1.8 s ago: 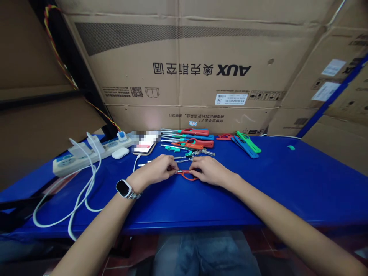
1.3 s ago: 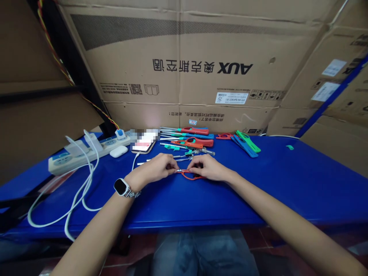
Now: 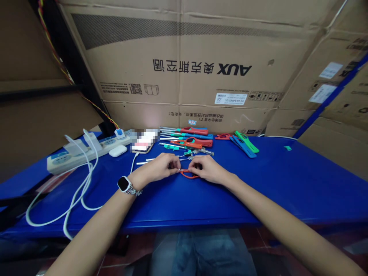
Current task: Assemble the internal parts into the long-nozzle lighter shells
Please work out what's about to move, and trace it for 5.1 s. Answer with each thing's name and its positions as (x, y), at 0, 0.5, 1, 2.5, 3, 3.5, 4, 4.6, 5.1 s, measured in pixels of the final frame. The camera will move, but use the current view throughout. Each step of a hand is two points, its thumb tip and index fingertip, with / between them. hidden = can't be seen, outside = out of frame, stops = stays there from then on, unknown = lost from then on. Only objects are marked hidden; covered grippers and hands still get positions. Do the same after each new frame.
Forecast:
orange long-nozzle lighter body: (187, 172) (189, 174) (189, 173) (189, 173) (192, 173) stops
green plastic trigger: (188, 153) (188, 153) (188, 153) (188, 153) (188, 153) (184, 147) (189, 159) (187, 160) (191, 171)
left hand: (180, 170)/(180, 172) (186, 169)/(187, 171) (185, 170)/(185, 167) (181, 172)/(180, 172) (179, 162)/(180, 164) (177, 156)/(180, 159) (187, 161)/(190, 157) (184, 159)/(185, 160) (187, 169)/(189, 171)
right hand: (190, 169)/(190, 173) (192, 170)/(190, 173) (191, 170)/(188, 173) (191, 168)/(188, 170) (192, 152)/(190, 154) (187, 149)/(185, 150) (187, 158)/(187, 159) (187, 162)/(188, 160) (202, 172)/(198, 173)

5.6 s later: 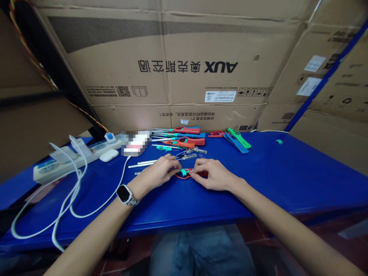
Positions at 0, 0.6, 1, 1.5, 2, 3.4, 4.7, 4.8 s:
left hand: (180, 170)/(181, 173) (182, 170)/(183, 173) (182, 172)/(182, 173) (180, 174)/(181, 176) (183, 175)/(182, 177) (182, 176)/(180, 179) (187, 175)/(186, 166) (187, 175)/(185, 168)
right hand: (192, 175)/(195, 180) (193, 173)/(197, 180) (184, 174)/(185, 170) (185, 171)/(187, 170) (188, 170)/(187, 170) (188, 169)/(186, 169) (194, 157)/(188, 156) (192, 156)/(187, 155)

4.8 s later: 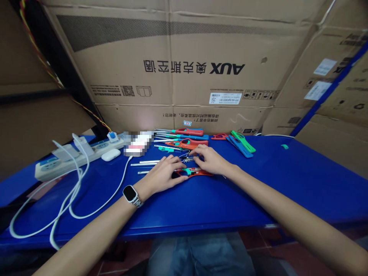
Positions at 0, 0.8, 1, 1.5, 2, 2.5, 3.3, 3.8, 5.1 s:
orange long-nozzle lighter body: (189, 172) (184, 173) (184, 173) (184, 173) (183, 173) (182, 173) (182, 172) (183, 172) (182, 169)
green plastic trigger: (188, 171) (182, 172) (182, 172) (182, 172) (181, 172) (181, 172) (181, 171) (182, 172) hidden
orange lighter shell cover: (188, 146) (183, 143) (185, 151) (188, 163) (188, 171) (188, 171) (187, 170) (188, 171) (186, 168)
left hand: (188, 178)/(187, 171) (170, 153)/(173, 147) (173, 157)/(177, 146) (173, 163)/(175, 159) (171, 172)/(171, 170) (170, 172)/(170, 172) (169, 172)/(169, 172) (171, 172)/(171, 172) (172, 169)/(170, 166)
right hand: (195, 158)/(189, 157) (185, 144)/(184, 146) (189, 148)/(187, 150) (191, 167)/(190, 162) (190, 176)/(189, 169) (189, 176)/(187, 169) (189, 175)/(188, 170) (190, 176)/(189, 169) (187, 175)/(190, 171)

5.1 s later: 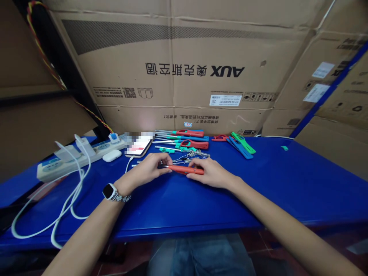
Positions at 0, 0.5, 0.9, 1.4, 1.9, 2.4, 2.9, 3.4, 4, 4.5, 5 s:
orange long-nozzle lighter body: (182, 170) (184, 159) (174, 164) (155, 163) (167, 158) (168, 164) (173, 163) (175, 166) (182, 153) (180, 157) (176, 171)
green plastic trigger: hidden (186, 162) (173, 163) hidden hidden hidden hidden hidden (181, 154) (181, 160) (176, 169)
orange lighter shell cover: (187, 169) (189, 160) (179, 173) (146, 180) (163, 160) (164, 165) (170, 164) (173, 167) (185, 165) (187, 165) (182, 172)
green nozzle collar: (184, 150) hidden hidden hidden (195, 146) (199, 149) (179, 161) (176, 166) (179, 137) (171, 146) hidden
left hand: (172, 170)/(171, 168) (171, 153)/(170, 148) (172, 143)/(174, 151) (172, 149)/(173, 153) (175, 157)/(173, 164) (176, 164)/(175, 168) (180, 166)/(182, 157) (178, 171)/(183, 152) (179, 124)/(182, 137) (174, 132)/(181, 145) (181, 178)/(180, 168)
right hand: (188, 177)/(190, 173) (189, 163)/(190, 171) (175, 164)/(178, 177) (171, 155)/(170, 152) (195, 143)/(195, 145) (200, 145)/(199, 147) (181, 162)/(184, 158) (176, 167)/(182, 165) (180, 163)/(180, 171) (187, 157)/(185, 172) (186, 177)/(187, 172)

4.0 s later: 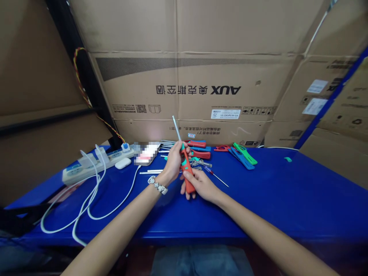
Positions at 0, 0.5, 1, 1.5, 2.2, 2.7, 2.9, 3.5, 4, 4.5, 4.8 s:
orange long-nozzle lighter body: (185, 162) (183, 165) (180, 178) (180, 183) (179, 192) (179, 185) stops
green plastic trigger: (184, 163) (185, 168) (180, 177) (178, 183) hidden hidden hidden hidden hidden hidden hidden
orange lighter shell cover: (187, 172) (190, 173) (185, 179) (187, 183) (186, 193) (186, 185) (186, 181) (187, 183) stops
green nozzle collar: (183, 147) (176, 155) hidden hidden hidden hidden hidden hidden hidden hidden hidden
small purple-handled screwdriver: (214, 175) (214, 175) hidden hidden (206, 166) (205, 157) (203, 154) (205, 154) (204, 155) stops
left hand: (183, 136)/(185, 147) (178, 143)/(185, 154) (184, 185)/(183, 176) (188, 188)/(187, 180) (197, 184)/(195, 187) (196, 184)/(192, 187) (192, 176)/(188, 181) (194, 185)/(190, 181) (194, 192)/(192, 186) (194, 178)/(192, 174) (191, 174)/(191, 175)
right hand: (183, 171)/(183, 179) (190, 165)/(188, 180) (189, 184)/(190, 180) (201, 175)/(201, 171) (199, 159)/(204, 162) (202, 153)/(208, 151) (201, 150)/(205, 149) (202, 153)/(205, 153) stops

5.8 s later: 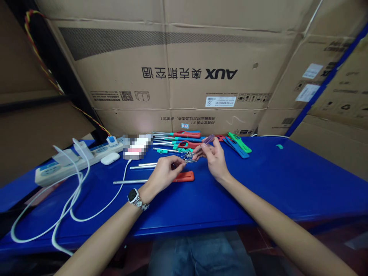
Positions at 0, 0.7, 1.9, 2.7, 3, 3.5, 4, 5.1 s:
small purple-handled screwdriver: (201, 148) (197, 151) (187, 147) hidden hidden hidden hidden hidden
left hand: (185, 164)/(185, 167) (191, 179)/(187, 177) (188, 151)/(186, 145) (196, 143)/(192, 145) (191, 144)/(198, 141) (193, 145)/(198, 143) (195, 144)/(193, 146) (195, 146)/(188, 147)
right hand: (202, 143)/(205, 144) (194, 151)/(197, 150) (182, 157)/(191, 156) (180, 155)/(188, 155) (185, 153)/(182, 151) (183, 155)/(184, 152) (180, 155)/(185, 152) (179, 160)/(183, 161)

